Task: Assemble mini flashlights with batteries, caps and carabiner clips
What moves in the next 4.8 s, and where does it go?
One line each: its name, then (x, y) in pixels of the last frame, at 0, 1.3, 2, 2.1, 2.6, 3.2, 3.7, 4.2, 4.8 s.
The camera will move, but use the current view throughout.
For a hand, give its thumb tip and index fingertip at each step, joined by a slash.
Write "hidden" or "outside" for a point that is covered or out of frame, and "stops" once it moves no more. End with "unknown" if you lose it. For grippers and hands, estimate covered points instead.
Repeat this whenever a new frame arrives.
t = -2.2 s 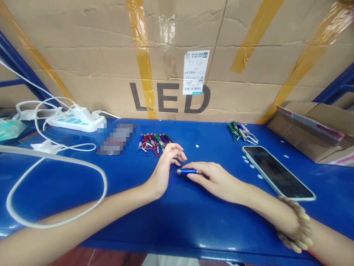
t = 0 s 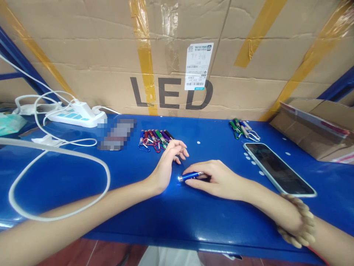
blue mini flashlight: (190, 177) (192, 162) (229, 127) (232, 123) stops
black mini flashlight body: (169, 134) (169, 134) (169, 134) (169, 134) (186, 141) (189, 159) (193, 178) (194, 177) (192, 158)
end cap with black carabiner clip: hidden hidden hidden hidden (192, 150) hidden hidden (212, 177) (210, 167)
left hand: (181, 146)/(185, 149) (174, 142)/(178, 144) (184, 150)/(186, 157) (187, 153)/(188, 161) (178, 146)/(181, 146) (194, 154)/(191, 155) (181, 150)/(184, 153) (187, 151)/(187, 154) (189, 148)/(192, 151)
right hand: (186, 183)/(181, 179) (192, 163)/(188, 159) (205, 122)/(207, 122) (184, 126)/(184, 127) (189, 146)/(188, 145) (192, 163)/(184, 169) (193, 179)/(190, 188) (191, 179)/(186, 180) (193, 178)/(188, 151)

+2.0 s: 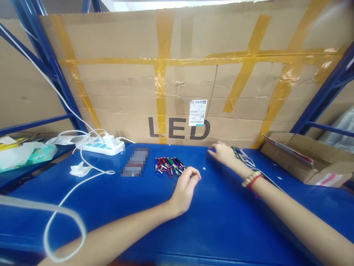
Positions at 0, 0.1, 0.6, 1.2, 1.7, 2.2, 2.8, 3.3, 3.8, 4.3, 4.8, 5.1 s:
black mini flashlight body: (178, 162) (178, 162) (193, 167) (198, 184) (204, 202) (205, 202) (200, 183) (196, 175) (197, 173) (195, 178) (203, 179) (202, 182)
end cap with black carabiner clip: hidden hidden (201, 175) hidden hidden (221, 197) (218, 189) (209, 177) (209, 177) (209, 177) hidden hidden
small silver button battery: hidden hidden hidden hidden hidden hidden (219, 218) (219, 217) (209, 197) (209, 195) (211, 178) (209, 176)
left hand: (197, 175)/(199, 180) (200, 177)/(201, 184) (191, 172)/(193, 172) (204, 178)/(202, 179) (193, 175)/(196, 178) (198, 175)/(199, 179) (199, 173)/(201, 175) (201, 173)/(203, 169) (199, 169)/(202, 174) (206, 177)/(204, 174) (208, 181)/(209, 180) (208, 183)/(210, 181)
right hand: (208, 151)/(210, 150) (192, 155)/(191, 154) (198, 171)/(196, 171) (203, 186)/(196, 192) (206, 200)/(204, 210) (204, 200)/(199, 202) (205, 199)/(198, 176) (223, 226)/(214, 218) (210, 200)/(202, 190) (210, 197)/(209, 195) (213, 180)/(211, 180) (216, 180)/(208, 180)

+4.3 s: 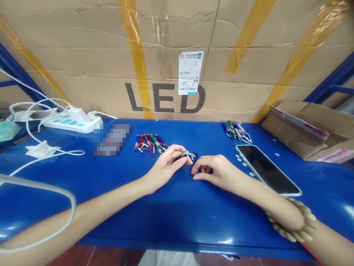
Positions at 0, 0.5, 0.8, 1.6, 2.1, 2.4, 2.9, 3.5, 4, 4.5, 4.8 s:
black mini flashlight body: (180, 157) (189, 158) (187, 161) (175, 152) (174, 152) (170, 154) (169, 151) (179, 161) (181, 161) (185, 161) (186, 161)
small silver button battery: (193, 175) (195, 158) (192, 156) hidden hidden hidden hidden hidden hidden hidden hidden
left hand: (188, 156)/(187, 153) (190, 162)/(192, 160) (190, 164)/(194, 161) (180, 147)/(181, 157) (178, 146)/(179, 156) (181, 148)/(177, 157) (176, 145)/(178, 158) (185, 163)/(187, 157) (186, 155)/(187, 156) (188, 162)/(192, 159) (190, 163)/(191, 161)
right hand: (192, 178)/(192, 175) (197, 160)/(195, 161) (199, 160)/(189, 161) (197, 159)/(195, 161) (191, 162)/(188, 162) (194, 161)/(191, 158) (198, 152)/(195, 147) (196, 151)/(194, 146) (195, 159)/(196, 153) (192, 164)/(190, 153) (191, 163)/(191, 157)

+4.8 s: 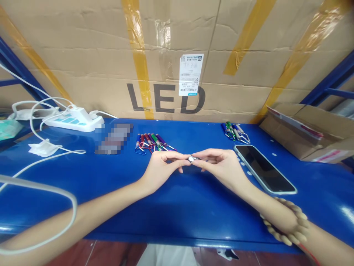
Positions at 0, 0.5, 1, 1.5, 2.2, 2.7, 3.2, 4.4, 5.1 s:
black mini flashlight body: (186, 160) (188, 161) (183, 159) (184, 159) (183, 159) (184, 157) (183, 162) (177, 162) (177, 160)
end cap with black carabiner clip: (191, 159) (195, 157) (192, 159) (191, 162) (192, 159) (192, 157) (191, 160) (190, 166) (193, 158)
left hand: (190, 161)/(191, 159) (192, 159)/(194, 153) (186, 155)/(193, 151) (191, 163)/(192, 154) (190, 162)/(193, 156) (190, 157)/(186, 159) (189, 156)/(191, 156) (188, 159)/(192, 162) (191, 162)/(192, 157)
right hand: (191, 161)/(190, 156) (197, 161)/(192, 163) (192, 164)/(191, 158) (190, 162)/(188, 158) (194, 161)/(196, 161) (197, 159)/(198, 162) (195, 162)/(197, 166) (189, 171)/(191, 175) (194, 161)/(194, 168)

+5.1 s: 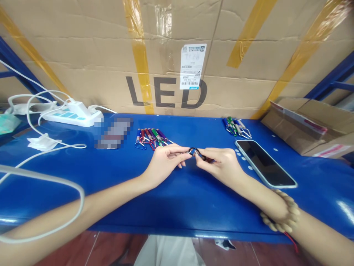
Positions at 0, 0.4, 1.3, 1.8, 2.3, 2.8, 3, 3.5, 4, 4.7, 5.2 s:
black mini flashlight body: (178, 154) (179, 154) (179, 153) (179, 154) (182, 155) (184, 153) (183, 154) (186, 156) (178, 152) (181, 154) (188, 162)
small silver button battery: hidden hidden hidden hidden hidden hidden hidden hidden (194, 149) (193, 153) (195, 163)
left hand: (192, 156)/(193, 151) (190, 153)/(190, 151) (190, 150)/(189, 146) (190, 153)/(190, 150) (189, 155)/(188, 155) (191, 154)/(192, 149) (195, 156)/(192, 153) (195, 159)/(191, 144) (191, 153)/(193, 139) (190, 157)/(190, 151) (191, 164)/(196, 162)
right hand: (196, 155)/(196, 163) (193, 154)/(193, 164) (192, 150)/(200, 166) (192, 159)/(192, 163) (191, 158)/(191, 154) (194, 155)/(193, 153) (194, 154)/(192, 150) (202, 147)/(200, 143) (196, 153)/(192, 149) (194, 154)/(194, 156) (196, 164)/(196, 169)

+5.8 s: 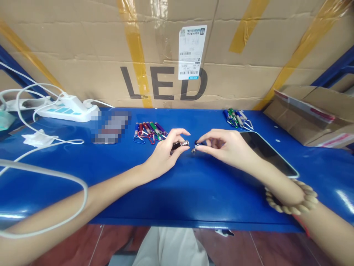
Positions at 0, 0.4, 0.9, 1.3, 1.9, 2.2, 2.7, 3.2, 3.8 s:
black mini flashlight body: (180, 145) (174, 140) (180, 143) (182, 142) (184, 147) (184, 147) (183, 149) (192, 156) (189, 149)
small silver button battery: (194, 151) (189, 156) (194, 151) (200, 142) (194, 145) (196, 144) (194, 147) (199, 156) (197, 147)
left hand: (188, 147)/(189, 136) (183, 139)/(187, 140) (188, 143)/(187, 146) (187, 143)/(190, 146) (192, 151)/(191, 150) (191, 149)/(192, 150) (191, 150)/(193, 155) (190, 159)/(195, 161) (189, 153)/(192, 157)
right hand: (195, 149)/(197, 147) (188, 162)/(185, 158) (190, 156)/(195, 151) (195, 147)/(195, 137) (193, 151)/(194, 144) (196, 145)/(197, 140) (193, 148)/(194, 146) (199, 155)/(201, 161) (196, 151)/(197, 160)

